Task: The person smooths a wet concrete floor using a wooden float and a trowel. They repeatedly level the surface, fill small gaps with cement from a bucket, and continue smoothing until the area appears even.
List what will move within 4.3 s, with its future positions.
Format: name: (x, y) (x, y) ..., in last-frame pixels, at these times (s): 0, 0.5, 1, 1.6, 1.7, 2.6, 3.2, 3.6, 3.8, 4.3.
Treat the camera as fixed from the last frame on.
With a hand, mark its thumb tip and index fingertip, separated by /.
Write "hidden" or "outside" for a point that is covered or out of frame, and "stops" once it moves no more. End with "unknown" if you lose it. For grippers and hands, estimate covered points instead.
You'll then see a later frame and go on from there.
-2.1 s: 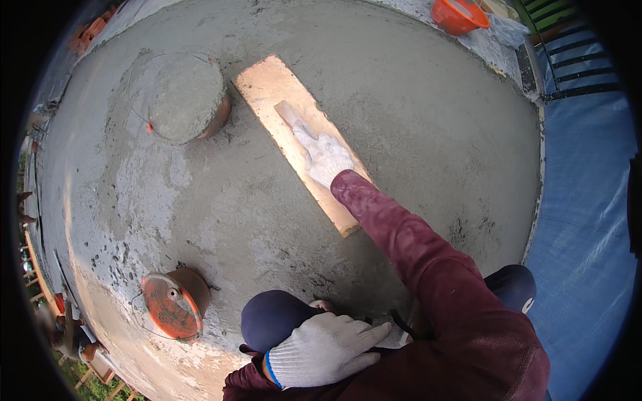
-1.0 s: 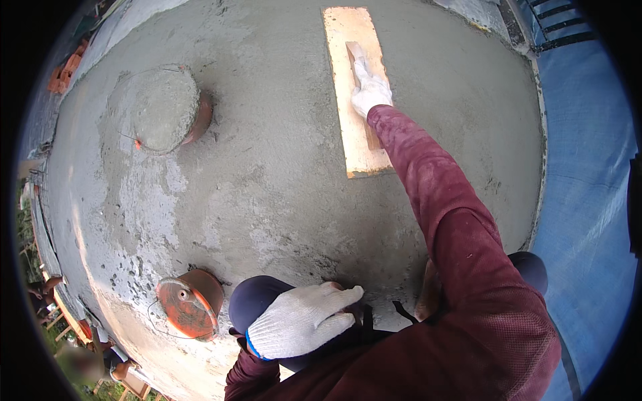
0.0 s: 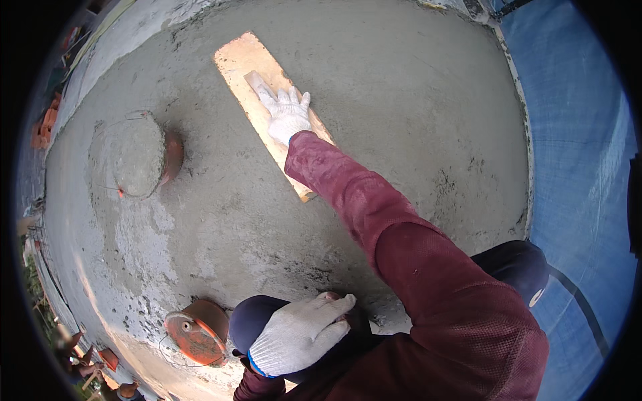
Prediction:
long wooden float: (276, 110) (406, 192) (453, 160) (442, 145) (422, 210) (486, 182) (474, 296) (456, 339) (465, 289) (456, 323)
left hand: (343, 326)/(346, 299) (345, 293)/(346, 279) (362, 309)/(359, 294) (347, 327)/(335, 307) (351, 330)/(337, 313) (356, 292)/(333, 262) (371, 151)/(354, 147) outside outside (333, 112)/(316, 108)
right hand: (275, 117)/(262, 85) (399, 211)/(415, 181) (456, 182)/(462, 155) (445, 162)/(446, 138) (434, 231)/(427, 212) (485, 193)/(492, 171) (464, 306)/(476, 300) (454, 339)/(466, 343) (453, 302)/(467, 292) (444, 332)/(459, 331)

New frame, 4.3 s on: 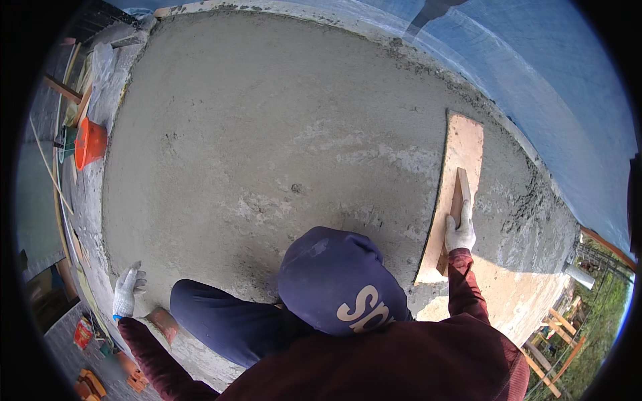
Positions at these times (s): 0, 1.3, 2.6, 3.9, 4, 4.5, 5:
long wooden float: (453, 195) (229, 218) (229, 302) (215, 302) (227, 315) (176, 280) (189, 279)
left hand: (131, 270)/(137, 264) outside (273, 395)/(258, 390) (213, 339)/(205, 331) (233, 322)/(222, 324) (177, 280)/(164, 283) (197, 284)/(176, 284)
right hand: (449, 218)/(467, 199) (248, 205)/(227, 215) (243, 300)/(220, 300) (224, 306)/(198, 298) (239, 319)/(222, 307) (318, 195)/(312, 163) (425, 155)/(431, 128)

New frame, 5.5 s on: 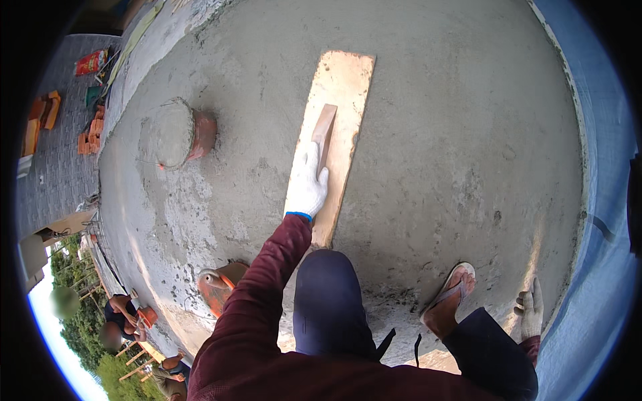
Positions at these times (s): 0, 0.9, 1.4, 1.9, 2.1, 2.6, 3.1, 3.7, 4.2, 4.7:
long wooden float: (328, 145) (442, 117) (436, 175) (494, 215) (502, 196) (527, 290) (544, 176) (416, 259) (370, 291) (474, 271)
left hand: (322, 171)/(311, 141) (446, 120)/(449, 92) (445, 180)/(446, 147) (488, 199)/(494, 196) (437, 182)/(437, 185) (410, 87)/(389, 74) (169, 300)/(163, 269) (165, 352)/(164, 342) (184, 322)/(180, 315) (177, 307)/(185, 303)
right hand: (529, 291)/(536, 276) (546, 293)/(552, 279) (522, 353)/(535, 340) (486, 238)/(502, 222) (485, 216)/(500, 193) (508, 319)/(518, 312) (540, 187)/(556, 171) (446, 267)/(429, 260) (401, 287)/(381, 286) (505, 292)/(507, 268)

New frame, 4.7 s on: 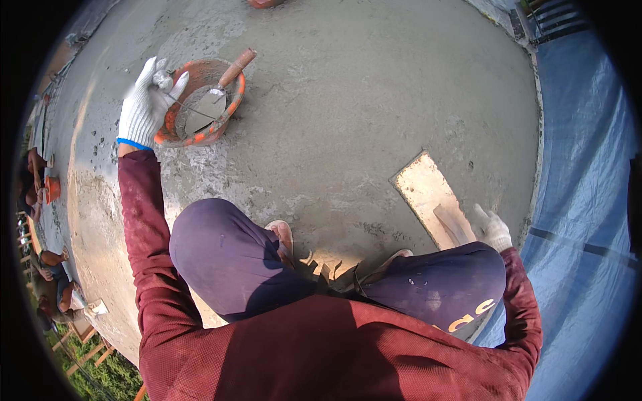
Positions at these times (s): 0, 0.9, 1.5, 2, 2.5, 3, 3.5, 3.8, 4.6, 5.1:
orange bucket with a little cement: (199, 102) (254, 120) (283, 127) (253, 133) (239, 130) stops
metal trowel with wooden handle: (217, 92) (260, 127) (316, 127) (328, 157) (488, 163) (488, 187) (392, 135) (492, 190) (489, 200) (424, 141)
left hand: (152, 60)/(163, 63) (197, 107)/(209, 109) (245, 106)/(251, 109) (189, 114)/(195, 110) (137, 85)/(140, 81) (335, 198)/(343, 170) (331, 181)/(331, 161) (312, 178)/(310, 163) (318, 162)/(311, 149) (332, 169)/(320, 155)
right hand: (475, 228)/(479, 204) (278, 136)/(285, 132) (353, 144)/(345, 136) (363, 195)/(356, 183) (482, 195)/(488, 186) (485, 201)/(486, 200) (405, 147)/(402, 148) (492, 202)/(492, 206) (488, 202)/(483, 205) (441, 158)/(441, 157)

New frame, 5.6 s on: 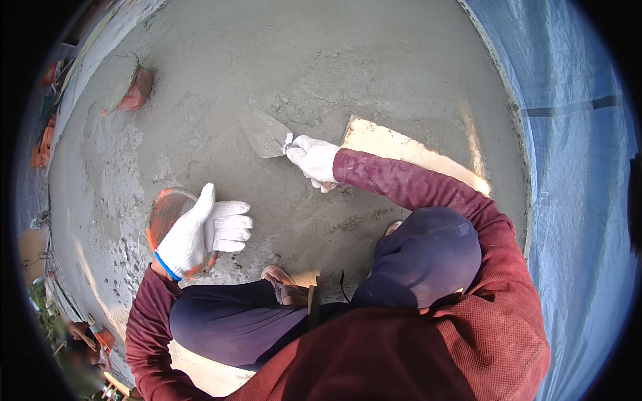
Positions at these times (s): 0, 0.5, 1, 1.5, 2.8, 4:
long wooden float: (416, 160) (416, 160) (432, 199) (454, 117) (366, 128) (375, 124)
metal trowel with wooden handle: (277, 140) (134, 254) (182, 247) stops
left hand: (214, 188)/(248, 207) (144, 273)/(154, 266) (162, 266)/(162, 269) (105, 184)/(116, 173) (297, 273)/(294, 241) (247, 214)/(242, 199)
right hand: (292, 149)/(293, 149) (368, 137)/(354, 105) (441, 225)/(449, 204) (456, 110)/(464, 98) (380, 139)/(372, 117) (396, 145)/(380, 122)

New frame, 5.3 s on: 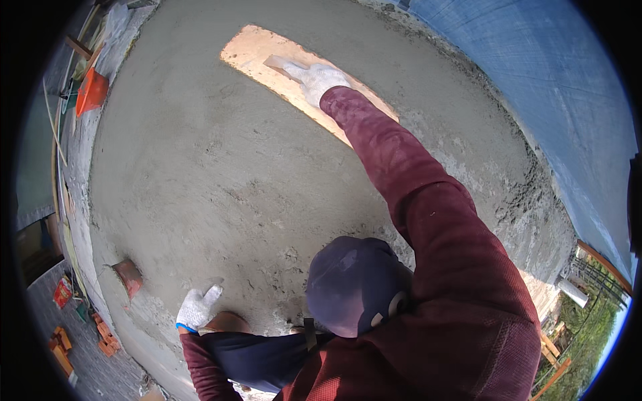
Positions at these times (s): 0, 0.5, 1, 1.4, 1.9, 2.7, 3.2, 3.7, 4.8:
long wooden float: (306, 82) (348, 114) (448, 161) (334, 64) (260, 221) (201, 260) (289, 189) (462, 194) (280, 236)
orange bucket with a little cement: (227, 323) (227, 323) (227, 323) (227, 323) (227, 323) (228, 343) (247, 378) (306, 390) outside
metal trowel with wooden handle: (233, 353) (233, 353) (233, 353) (233, 353) (233, 353) (233, 353) (259, 377) (321, 394) hidden
left hand: (217, 293)/(218, 290) (187, 293)/(193, 282) (152, 291)/(152, 283) (198, 362)/(205, 352) (187, 377)/(180, 371) (218, 380)/(223, 373) outside outside outside/(330, 391)
right hand: (321, 91)/(296, 71) (364, 128)/(342, 108) (456, 186)/(461, 163) (339, 67)/(326, 41) (286, 208)/(260, 219) (209, 256)/(194, 264) (329, 191)/(287, 173) (477, 215)/(486, 171) (296, 235)/(269, 228)

